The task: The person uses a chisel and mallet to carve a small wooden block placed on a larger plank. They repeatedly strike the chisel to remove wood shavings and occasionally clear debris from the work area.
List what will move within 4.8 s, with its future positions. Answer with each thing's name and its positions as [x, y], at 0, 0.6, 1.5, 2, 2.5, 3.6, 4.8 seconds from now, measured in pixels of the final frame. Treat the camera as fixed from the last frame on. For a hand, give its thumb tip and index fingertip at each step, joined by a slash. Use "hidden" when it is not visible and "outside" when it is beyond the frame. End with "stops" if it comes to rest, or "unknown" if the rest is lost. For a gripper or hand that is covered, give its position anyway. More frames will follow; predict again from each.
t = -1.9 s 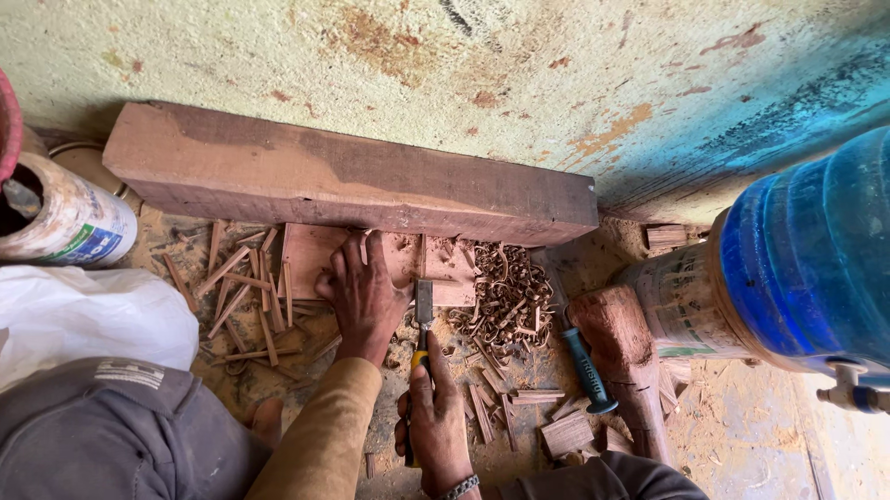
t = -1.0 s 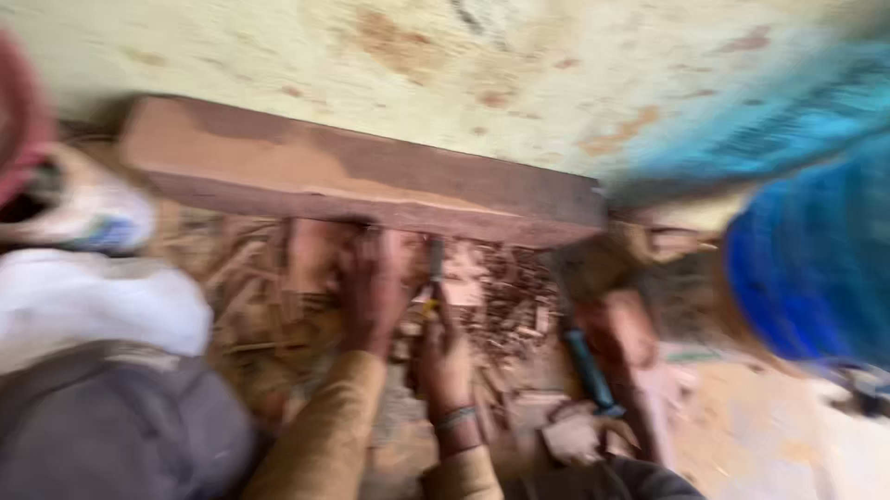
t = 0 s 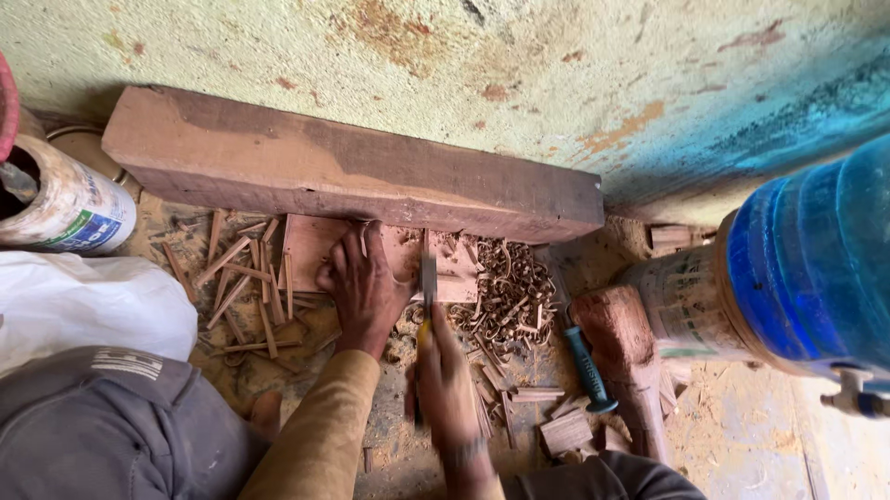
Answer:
yellow and black handled chisel: [426, 333] [428, 333] [451, 353] [482, 365] [439, 366] [428, 312] [463, 367]
left hand: [415, 278]/[372, 230] [421, 284]/[371, 225] [424, 293]/[386, 228] [423, 284]/[408, 270] [418, 290]/[392, 236] [420, 281]/[381, 230] [426, 289]/[403, 257]
right hand: [427, 328]/[431, 300] [429, 336]/[437, 307] [452, 356]/[460, 322] [486, 374]/[492, 345] [448, 380]/[447, 348] [432, 321]/[439, 289] [470, 376]/[474, 344]

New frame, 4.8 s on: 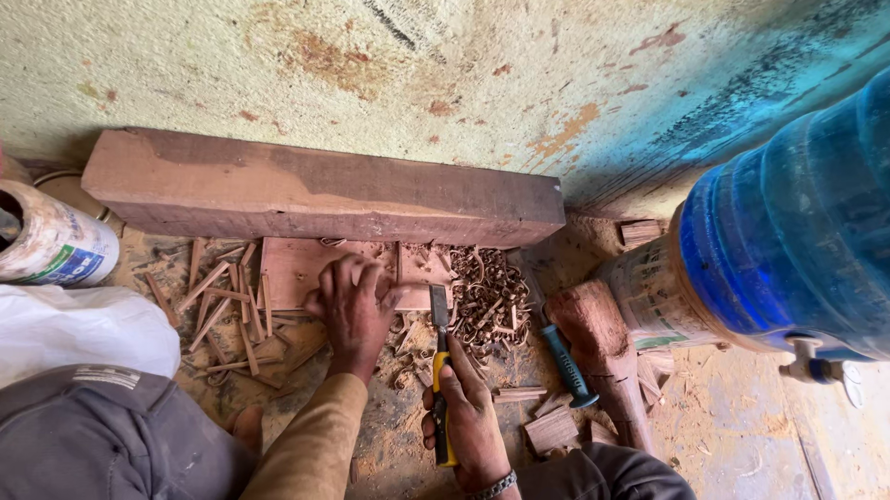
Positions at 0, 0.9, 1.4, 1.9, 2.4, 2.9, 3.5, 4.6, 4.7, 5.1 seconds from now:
yellow and black handled chisel: [442, 361] [406, 345] [402, 331] [404, 312] [475, 371] [484, 364] [492, 377] [575, 377] [639, 384] [624, 366]
thin wooden peg: [398, 264] [400, 260] [401, 251] [402, 260] [386, 257] [397, 269] [383, 307] [251, 251] [296, 262] hidden
left hand: [406, 294]/[381, 266] [389, 303]/[354, 243] [384, 299]/[352, 237] [391, 292]/[353, 240] [386, 270]/[378, 246] [377, 249]/[378, 227] [375, 285]/[384, 258] [273, 245]/[266, 230] [321, 257]/[317, 239] [451, 373]/[477, 365]
right hand: [447, 368]/[452, 340] [405, 351]/[416, 322] [403, 340]/[411, 306] [403, 320]/[412, 295] [477, 374]/[487, 339] [485, 374]/[497, 337] [494, 387]/[505, 341] [565, 391]/[568, 355] [614, 398]/[624, 363] [602, 385]/[615, 353]

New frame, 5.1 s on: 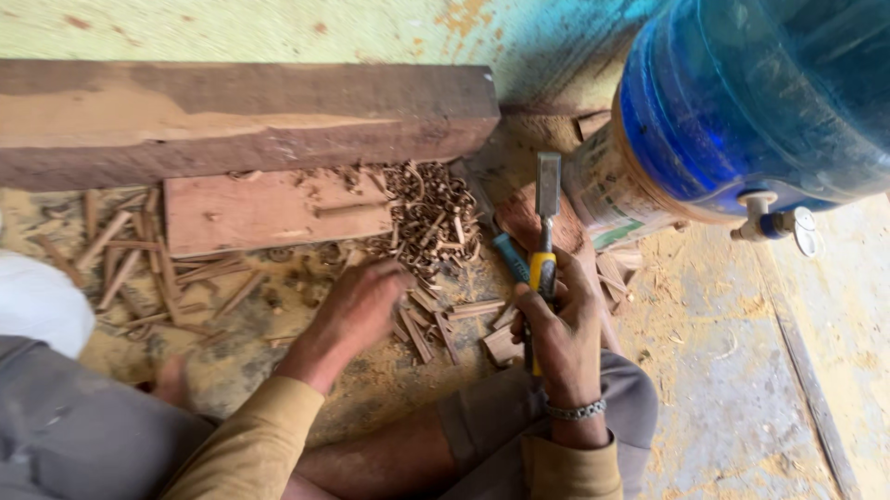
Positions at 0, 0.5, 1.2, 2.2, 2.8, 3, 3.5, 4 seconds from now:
yellow and black handled chisel: [542, 261] [554, 260] [545, 261] [517, 263] [495, 267] [462, 276] stops
thin wooden peg: hidden hidden [440, 237] [289, 192] [323, 189] [316, 194] [314, 190] [325, 194]
left hand: [380, 299]/[409, 288] [458, 302]/[479, 289] [443, 276]/[444, 215] [276, 204]/[275, 197] [321, 217]/[300, 206] [334, 222]/[311, 196] [327, 219]/[313, 200] [325, 210]/[318, 206]
right hand: [519, 284]/[534, 249] [533, 281]/[545, 247] [525, 284]/[532, 256] [500, 279]/[514, 255] [480, 288]/[496, 263] [449, 296]/[467, 269] stops

